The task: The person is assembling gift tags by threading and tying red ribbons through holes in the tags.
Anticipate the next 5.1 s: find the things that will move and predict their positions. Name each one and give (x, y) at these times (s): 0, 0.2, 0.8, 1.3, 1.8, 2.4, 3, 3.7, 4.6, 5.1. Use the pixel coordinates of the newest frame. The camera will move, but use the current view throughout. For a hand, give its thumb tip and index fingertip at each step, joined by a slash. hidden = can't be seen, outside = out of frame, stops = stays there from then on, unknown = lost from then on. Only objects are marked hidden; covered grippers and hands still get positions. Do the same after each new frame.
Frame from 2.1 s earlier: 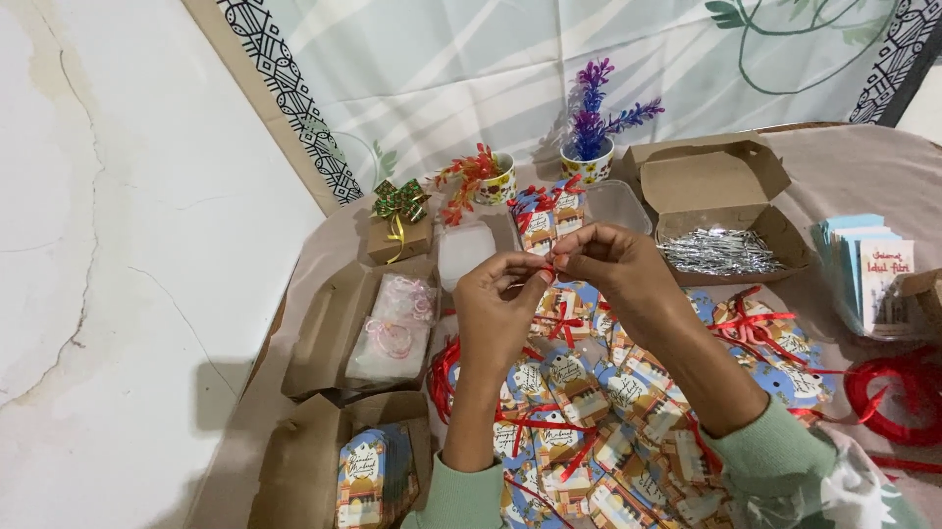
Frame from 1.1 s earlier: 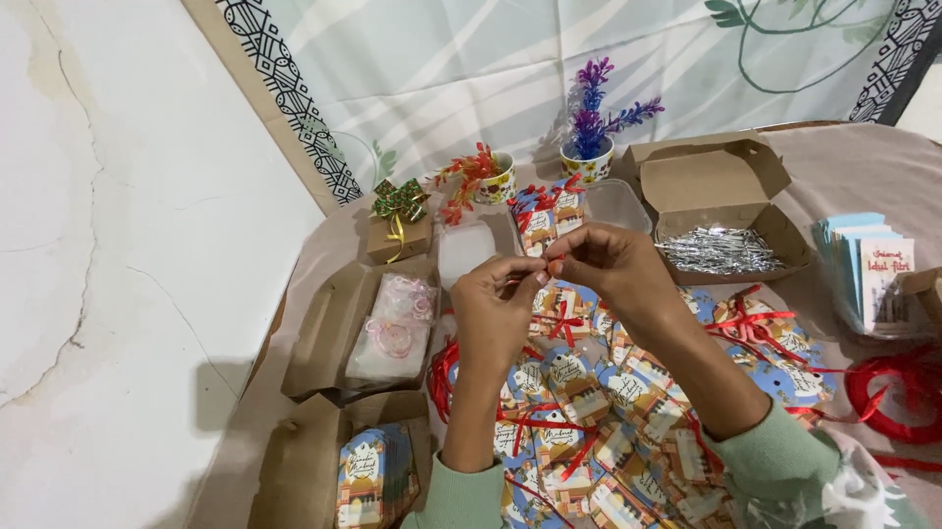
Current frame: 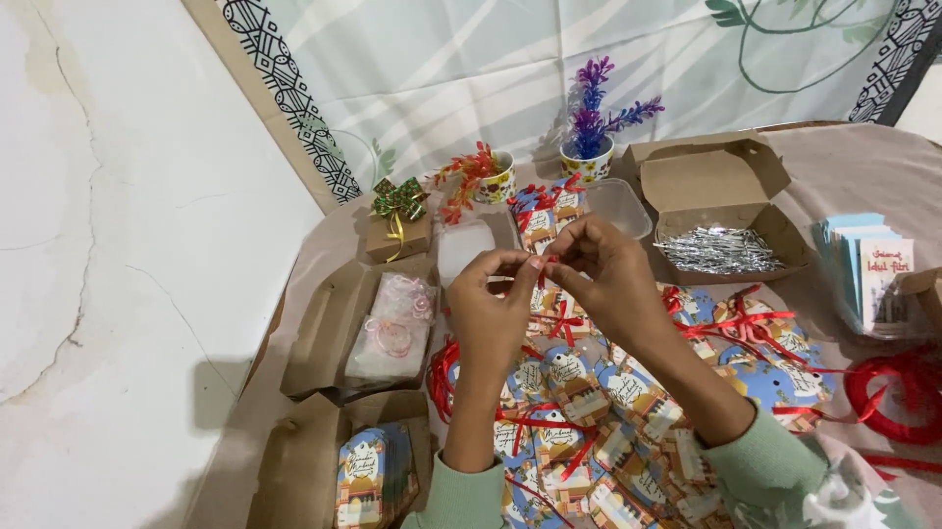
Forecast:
small red ribbon bow: (543, 267) (543, 268) (538, 268) (541, 272) (534, 276) (535, 280) (536, 276) (561, 278) (560, 276) hidden
blue and brown printed gift tag: (575, 385) (575, 385) (575, 385) (575, 385) (575, 385) (575, 385) (575, 385) (582, 385) (551, 275) (561, 274)
left hand: (537, 261)/(533, 260) (537, 256)/(537, 259) (528, 255)/(529, 260) (533, 255)/(536, 261) (529, 256)/(541, 262) (531, 259)/(531, 260) (528, 255)/(530, 257) (570, 397)/(548, 360) (544, 280)/(539, 257) (544, 286)/(548, 252)
right hand: (547, 271)/(554, 252) (550, 272)/(558, 252) (557, 261)/(547, 241) (547, 277)/(544, 254) (544, 291)/(544, 263) (537, 287)/(529, 266) (540, 279)/(536, 280) (568, 266)/(562, 272) (567, 285)/(561, 294) (569, 286)/(565, 298)

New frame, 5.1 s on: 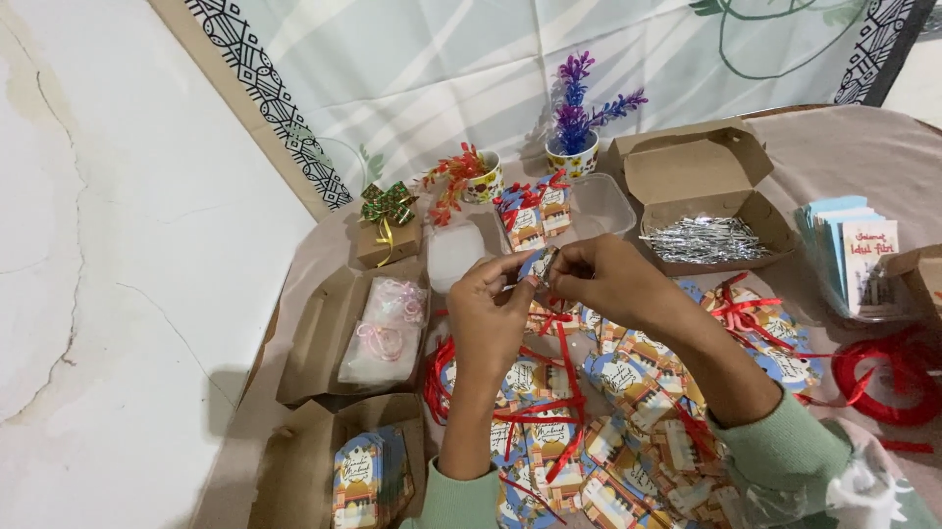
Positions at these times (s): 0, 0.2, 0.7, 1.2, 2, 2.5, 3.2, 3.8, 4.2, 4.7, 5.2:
small red ribbon bow: hidden hidden hidden (537, 274) (543, 258) (537, 260) (534, 255) (540, 256) (538, 254) stops
blue and brown printed gift tag: (542, 273) (543, 275) (546, 279) (542, 281) (551, 281) (554, 283) stops
left hand: (528, 285)/(532, 251) (529, 287)/(534, 255) (533, 286)/(533, 256) (527, 277)/(529, 251) (533, 267)/(534, 249) (527, 270)/(530, 249) (528, 266)/(521, 244) (530, 266)/(526, 240) (531, 262)/(527, 239) (535, 270)/(526, 245) (539, 273)/(525, 249)
right hand: (555, 284)/(551, 296) (557, 281)/(553, 293) (548, 275)/(542, 280) (546, 276)/(536, 263) (545, 263)/(546, 223) (543, 272)/(541, 239) (557, 264)/(543, 229) (536, 280)/(530, 250) (537, 274)/(529, 258) (543, 266)/(532, 252) (538, 264)/(532, 255)

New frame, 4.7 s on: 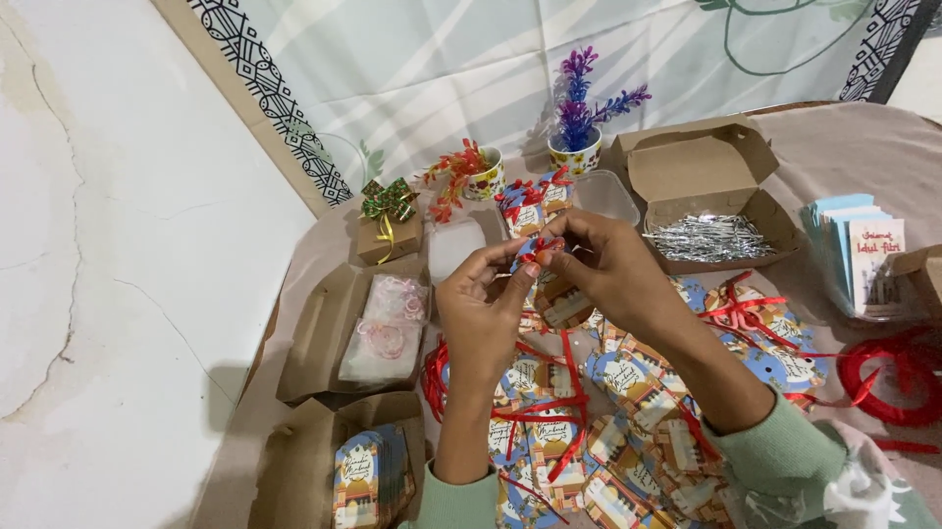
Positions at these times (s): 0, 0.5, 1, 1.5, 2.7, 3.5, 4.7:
left hand: (539, 266)/(530, 241) (543, 269)/(529, 245) (541, 270)/(538, 258) (536, 264)/(538, 255) (534, 261)/(539, 262) (533, 260)/(538, 258) (544, 268)/(547, 270)
right hand: (547, 263)/(536, 248) (542, 261)/(536, 251) (543, 259)/(532, 248) (539, 258)/(531, 252) (543, 258)/(537, 238) (553, 244)/(541, 227) (552, 240)/(546, 237)

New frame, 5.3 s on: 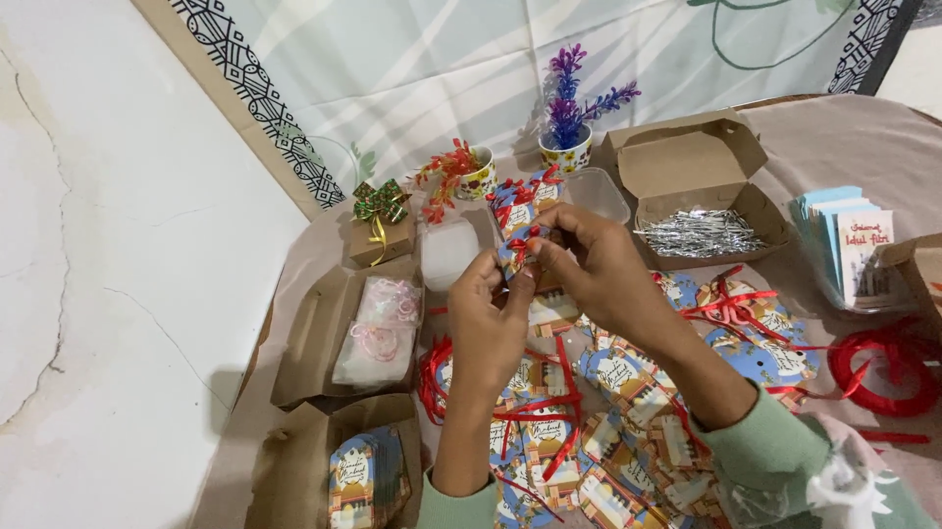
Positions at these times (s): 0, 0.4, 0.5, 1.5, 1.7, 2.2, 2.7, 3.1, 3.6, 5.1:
small red ribbon bow: (521, 244) (516, 242) (514, 241) (518, 247) (519, 248) (519, 248) (523, 242) (525, 245) (528, 251) (473, 244)
blue and brown printed gift tag: (540, 287) (536, 284) (534, 281) (532, 285) (535, 285) (540, 283) (542, 275) (542, 278) (539, 284) (484, 274)
left hand: (525, 269)/(535, 269) (524, 271)/(531, 266) (520, 267)/(527, 269) (512, 251)/(512, 250) (516, 250)/(516, 251) (522, 256)/(508, 248) (514, 258)/(505, 242) (513, 257)/(508, 240) (513, 257)/(511, 240) (475, 252)/(460, 227)
right hand: (536, 252)/(527, 249) (532, 251)/(527, 248) (533, 241)/(522, 245) (529, 253)/(518, 245) (531, 255)/(520, 248) (532, 261)/(514, 247) (539, 259)/(517, 226) (536, 259)/(527, 248) (538, 256)/(530, 255) (555, 272)/(546, 271)

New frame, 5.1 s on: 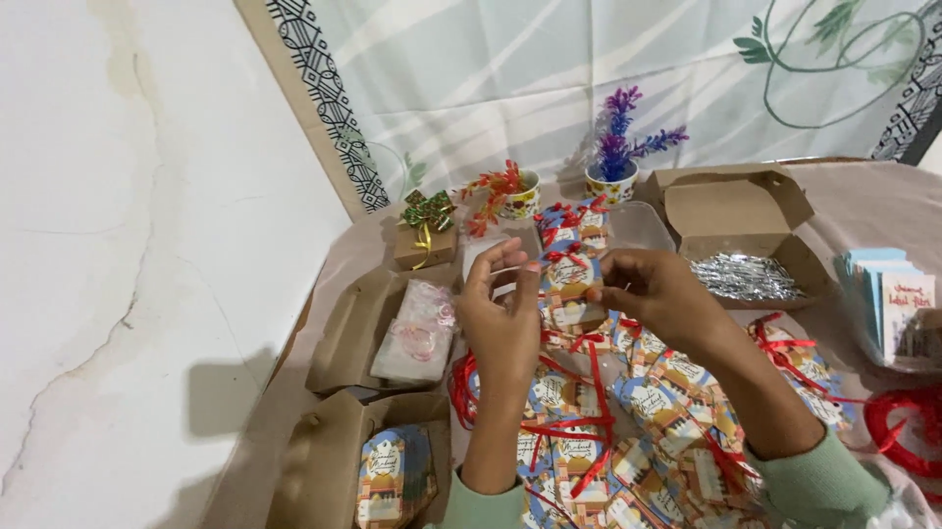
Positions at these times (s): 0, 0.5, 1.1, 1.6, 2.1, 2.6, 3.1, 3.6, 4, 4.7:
small red ribbon bow: (567, 256) (597, 209) (603, 205) (597, 210) stops
blue and brown printed gift tag: (573, 285) (593, 238) (604, 229) (597, 235) stops
silver twist tie: hidden hidden hidden hidden hidden hidden hidden hidden (736, 235) (755, 228)
left hand: (536, 267)/(523, 242) (516, 268)/(508, 246) (510, 274)/(508, 257) (505, 274)/(505, 259) (503, 274)/(504, 261) (507, 276)/(506, 261) (513, 283)/(513, 268) (521, 277)/(522, 265) (531, 282)/(534, 271) (541, 290)/(547, 281)
right hand: (601, 298)/(592, 295) (630, 248)/(624, 245) (632, 238)/(631, 240) (625, 242)/(622, 246) (616, 237)/(612, 238) (626, 226)/(624, 226) (726, 230)/(728, 239) (739, 267)/(740, 265) (744, 263)/(748, 258) (766, 259)/(767, 250)

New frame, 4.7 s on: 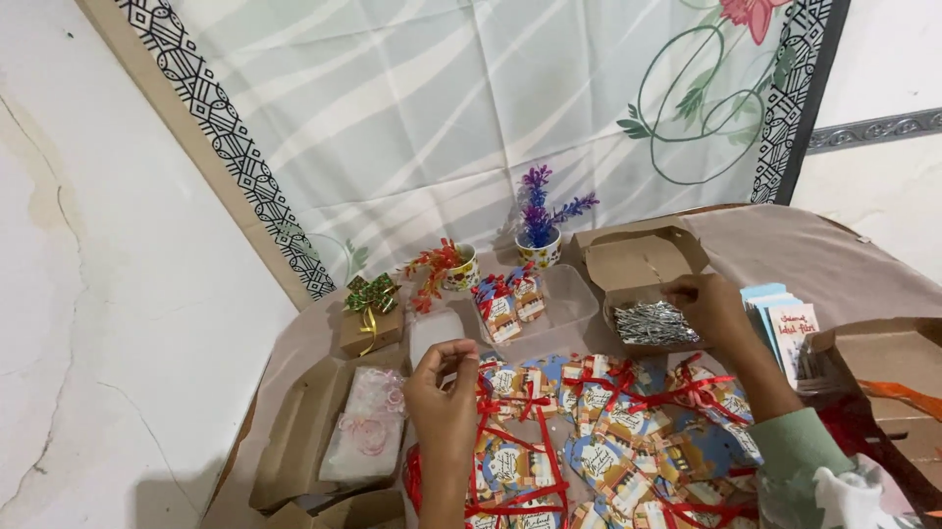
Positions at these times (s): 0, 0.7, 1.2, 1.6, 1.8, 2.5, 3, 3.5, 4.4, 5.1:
silver twist tie: (655, 273) (528, 366) (523, 361) (528, 356) (528, 356) (526, 343) (523, 345) (526, 343) (515, 353) (523, 355)
small red ribbon bow: hidden hidden hidden hidden (472, 373) (496, 345) (516, 350) (527, 349) (508, 350) (514, 347)
left hand: (475, 360)/(480, 350) (509, 355)/(513, 350) (505, 345)/(516, 348) (506, 379)/(507, 368) (514, 397)/(507, 377) (497, 363)/(499, 357) (513, 360)/(519, 358) (535, 363)/(518, 342) (508, 354)/(500, 348) (515, 355)/(507, 347)
right hand: (669, 299)/(669, 291) (549, 377)/(543, 376) (542, 369)/(531, 369) (549, 364)/(543, 368) (549, 362)/(543, 367) (542, 358)/(538, 362) (529, 356)/(524, 353) (535, 344)/(531, 341) (530, 365)/(522, 359) (529, 366)/(532, 339)

